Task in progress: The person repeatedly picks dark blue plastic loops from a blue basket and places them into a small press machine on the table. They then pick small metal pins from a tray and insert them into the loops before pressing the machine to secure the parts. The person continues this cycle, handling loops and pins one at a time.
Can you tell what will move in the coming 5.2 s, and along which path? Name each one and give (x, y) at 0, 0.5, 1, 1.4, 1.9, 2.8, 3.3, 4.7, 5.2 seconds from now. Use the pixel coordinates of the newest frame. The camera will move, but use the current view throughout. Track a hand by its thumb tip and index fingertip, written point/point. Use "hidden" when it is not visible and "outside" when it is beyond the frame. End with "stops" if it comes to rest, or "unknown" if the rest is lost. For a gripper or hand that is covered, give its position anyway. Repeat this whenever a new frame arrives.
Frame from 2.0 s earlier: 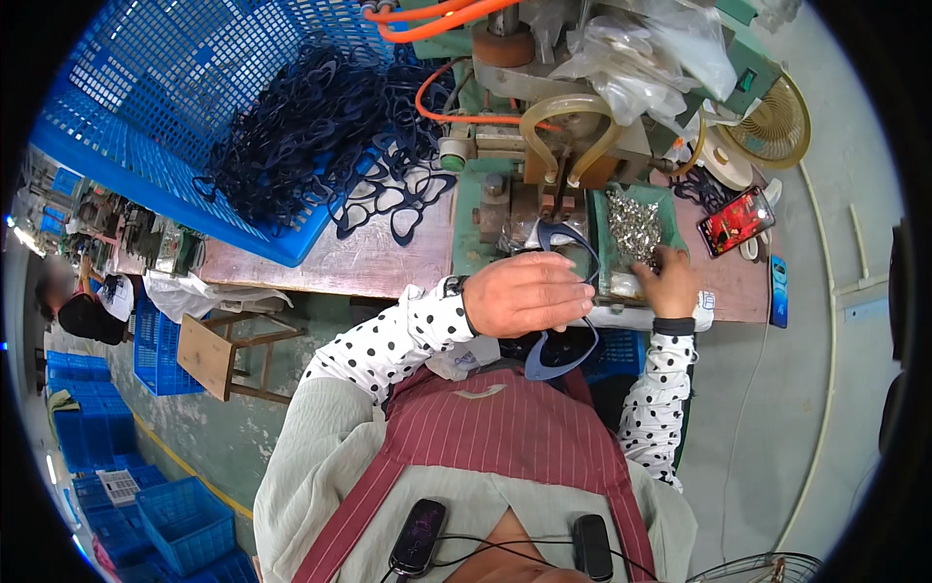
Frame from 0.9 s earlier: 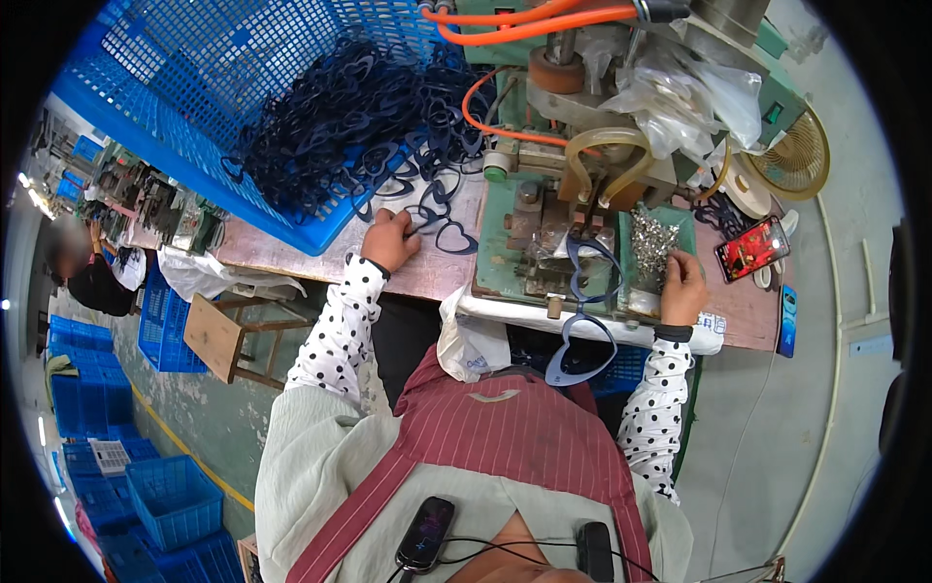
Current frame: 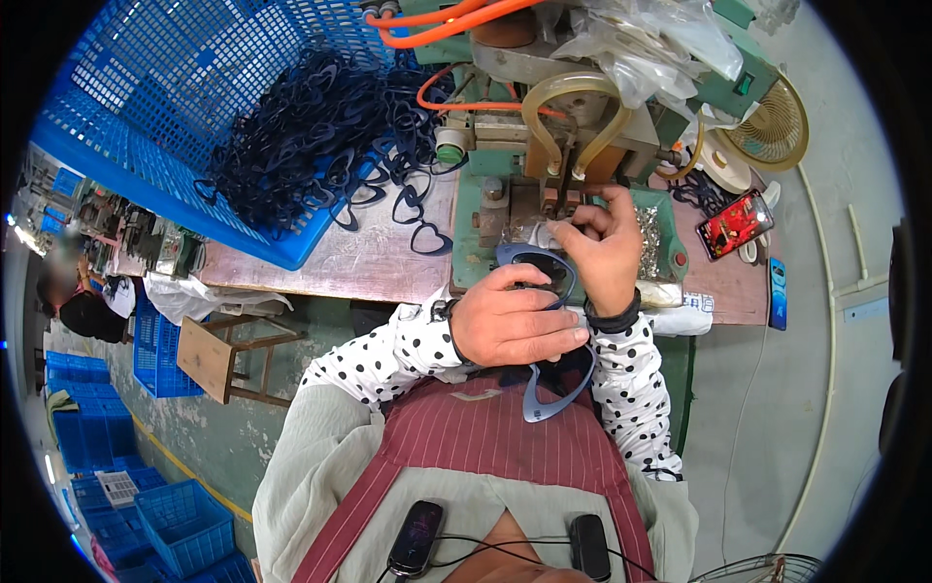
dark blue heart-shaped glasses frame: (546, 334) (556, 303) (562, 300) (562, 300) (562, 300) hidden hidden hidden hidden
dark blue heart-shaped glasses frame: hidden hidden hidden hidden (424, 234) (558, 304) (557, 307) (569, 313) hidden
dark blue heart-shaped glasses frame: hidden hidden hidden hidden (325, 266) (325, 266) (325, 266) (534, 299) (549, 329)
bunch of dark blue glasses frames: hidden hidden hidden (362, 179) (377, 217) stops
left hand: (557, 349)/(580, 332) (558, 315)/(586, 310) (427, 221)/(443, 203) (369, 202)/(370, 186) (434, 234)/(437, 212) (561, 321)/(589, 318) (560, 321)/(590, 315) (556, 305)/(579, 291) (554, 338)/(579, 334)
right hand: (553, 223)/(580, 192) (637, 246)/(649, 231) (652, 238)/(655, 235) (655, 235)/(657, 233) (625, 231)/(624, 218) (642, 216)/(661, 200) (640, 239)/(646, 238) (577, 240)/(577, 222) (560, 226)/(594, 191)

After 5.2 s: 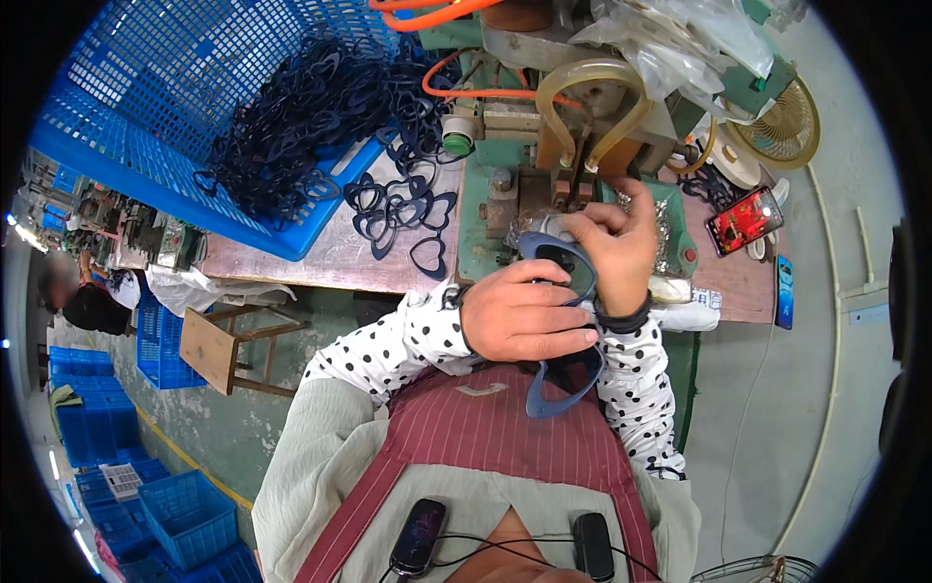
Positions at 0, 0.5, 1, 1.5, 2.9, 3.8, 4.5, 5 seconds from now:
dark blue heart-shaped glasses frame: (558, 326) (558, 304) (565, 300) (565, 300) (565, 300) (565, 300) hidden hidden
dark blue heart-shaped glasses frame: hidden hidden hidden hidden (384, 175) (369, 192) (526, 282) (559, 291)
left hand: (561, 334)/(588, 331) (565, 318)/(595, 310) (334, 254)/(337, 272) (306, 268)/(316, 288) (398, 200)/(414, 189) (376, 183)/(371, 177) (525, 277)/(544, 257) (550, 298)/(590, 289)
right hand: (569, 219)/(604, 183) (640, 244)/(648, 231) (648, 237)/(656, 233) (652, 235)/(658, 233) (652, 235)/(655, 227) (639, 224)/(640, 213) (567, 214)/(604, 179) (649, 240)/(663, 225)

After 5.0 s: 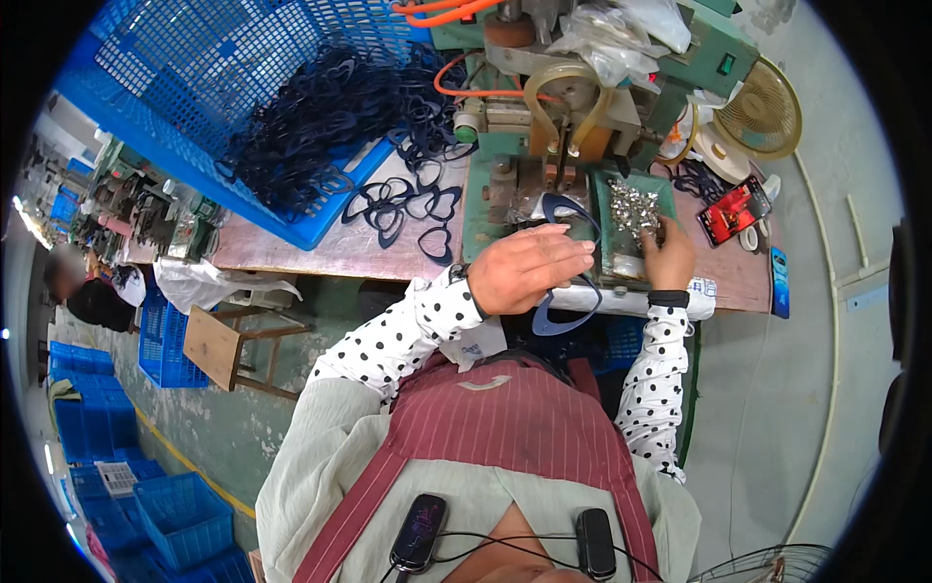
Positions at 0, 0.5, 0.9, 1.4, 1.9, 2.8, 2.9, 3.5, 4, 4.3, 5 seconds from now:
dark blue heart-shaped glasses frame: hidden hidden hidden (389, 212) (397, 177) (567, 260) (564, 262) (576, 259) (576, 259) (576, 259) hidden
dark blue heart-shaped glasses frame: hidden hidden hidden hidden hidden (384, 190) (384, 190) (377, 207) (441, 195) (559, 238) (569, 247)
left hand: (552, 273)/(589, 259) (569, 277)/(593, 259) (416, 201)/(418, 187) (394, 203)/(383, 197) (404, 169)/(398, 161) (576, 295)/(596, 267) (574, 297)/(594, 269) (374, 196)/(351, 208) (438, 193)/(440, 180) (559, 275)/(582, 252) (563, 286)/(596, 281)
right hand: (647, 234)/(661, 220) (651, 220)/(654, 218) (657, 225)/(660, 220) (614, 208)/(613, 197) (565, 203)/(589, 179) (642, 236)/(651, 230) (644, 233)/(651, 229) (651, 230)/(656, 224) (616, 214)/(615, 201) (575, 214)/(593, 190) (648, 218)/(662, 204)

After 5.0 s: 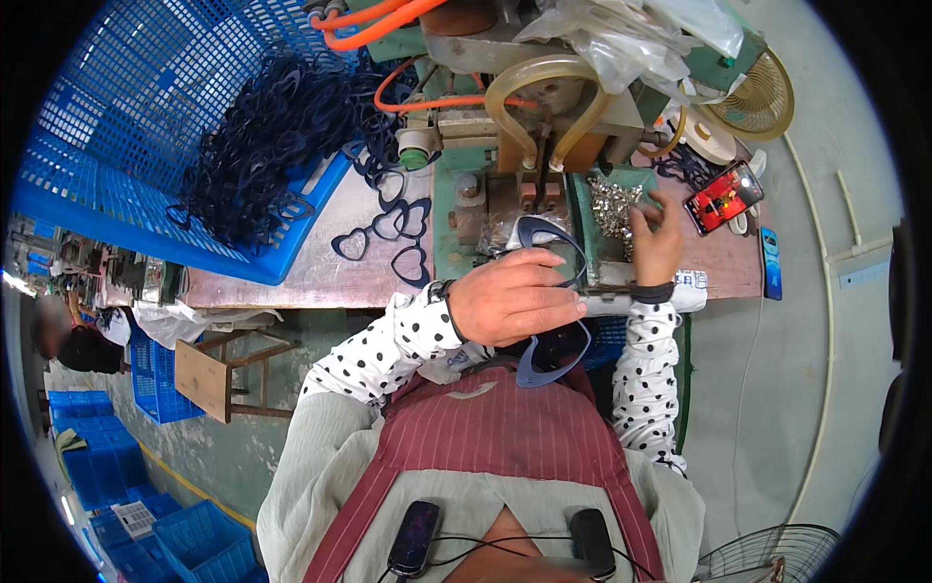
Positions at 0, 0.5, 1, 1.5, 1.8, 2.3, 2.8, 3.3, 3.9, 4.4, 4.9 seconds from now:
dark blue heart-shaped glasses frame: (368, 230) (368, 230) (378, 221) (371, 216) (524, 293) (448, 269) (529, 305) (545, 303) (564, 302) stops
dark blue heart-shaped glasses frame: (415, 242) (415, 242) (415, 242) (415, 242) (415, 242) (415, 242) (415, 242) (415, 242) (410, 234) (372, 223) (530, 295)
left hand: (544, 314)/(580, 309) (552, 316)/(579, 306) (378, 226)/(360, 218) (381, 221)/(371, 218) (528, 296)/(553, 278) (475, 253)/(486, 228) (523, 300)/(550, 284) (546, 308)/(578, 293) (416, 238)/(405, 224) (381, 229)/(374, 225) (538, 310)/(569, 291)
right hand: (629, 215)/(643, 198) (629, 225)/(635, 223) (635, 224)/(638, 222) (633, 220)/(636, 214) (590, 219)/(587, 203) (544, 218)/(567, 191) (548, 209)/(576, 183) (630, 240)/(640, 230) (633, 225)/(638, 223) (630, 224)/(633, 216) (549, 230)/(557, 203)

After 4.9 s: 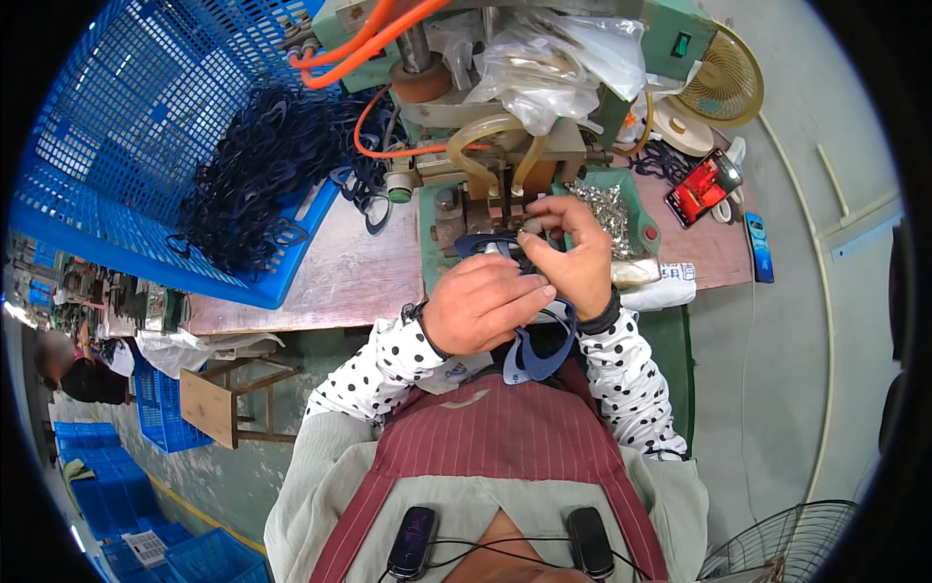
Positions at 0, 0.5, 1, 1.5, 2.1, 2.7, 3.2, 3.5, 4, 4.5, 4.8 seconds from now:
dark blue heart-shaped glasses frame: (510, 299) (529, 311) (525, 307) (523, 308) (524, 303) (524, 303) (524, 303) (524, 303) (524, 303) hidden hidden
dark blue heart-shaped glasses frame: hidden hidden hidden hidden hidden hidden (344, 246) (358, 246) (339, 239) (402, 193) (480, 289)
bunch of dark blue glasses frames: hidden hidden hidden hidden (361, 189) (377, 191) (389, 244) stops
left hand: (520, 314)/(547, 292) (524, 323)/(555, 311) (523, 313)/(552, 298) (520, 313)/(551, 300) (438, 278)/(444, 263) (369, 216)/(375, 175) (349, 254)/(344, 234) (361, 239)/(365, 249) (350, 251)/(336, 222) (400, 183)/(413, 166) (477, 266)/(494, 248)
right hand: (526, 236)/(531, 210) (555, 212)/(576, 179) (688, 208)/(713, 213) (709, 212)/(709, 206) (610, 230)/(623, 219) (623, 220)/(628, 219) (627, 217)/(632, 213) (607, 218)/(612, 210) (589, 208)/(589, 199) (513, 223)/(536, 193) (510, 222)/(539, 188)

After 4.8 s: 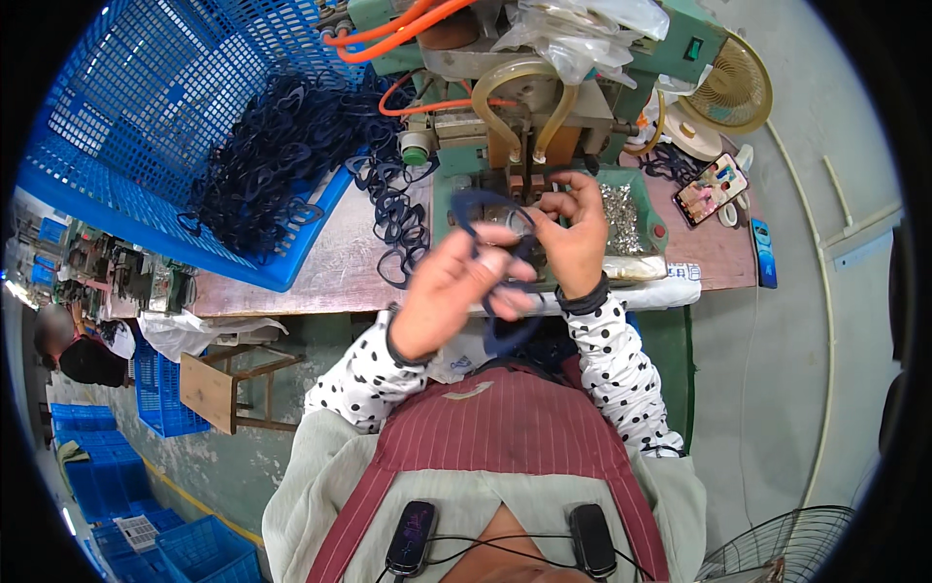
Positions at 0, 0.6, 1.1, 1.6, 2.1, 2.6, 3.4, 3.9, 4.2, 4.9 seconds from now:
dark blue heart-shaped glasses frame: (495, 270) (529, 289) (531, 291) (535, 289) (535, 289) (535, 289) hidden hidden hidden hidden
dark blue heart-shaped glasses frame: hidden hidden hidden hidden (398, 235) (377, 223) (420, 180) (547, 288) stops
left hand: (491, 249)/(508, 234) (522, 261)/(543, 253) (512, 262)/(531, 258) (480, 304)/(494, 306) (392, 252)/(397, 231) (367, 226)/(364, 219) (452, 207)/(454, 175) (536, 299)/(563, 282) (541, 304)/(566, 283) (397, 244)/(393, 251)
right hand: (524, 211)/(552, 180) (647, 219)/(658, 208) (724, 208)/(724, 213) (604, 234)/(615, 219) (633, 215)/(636, 216) (628, 203)/(628, 197) (527, 212)/(557, 178) (631, 223)/(640, 213) (622, 228)/(629, 221) (630, 222)/(632, 215)

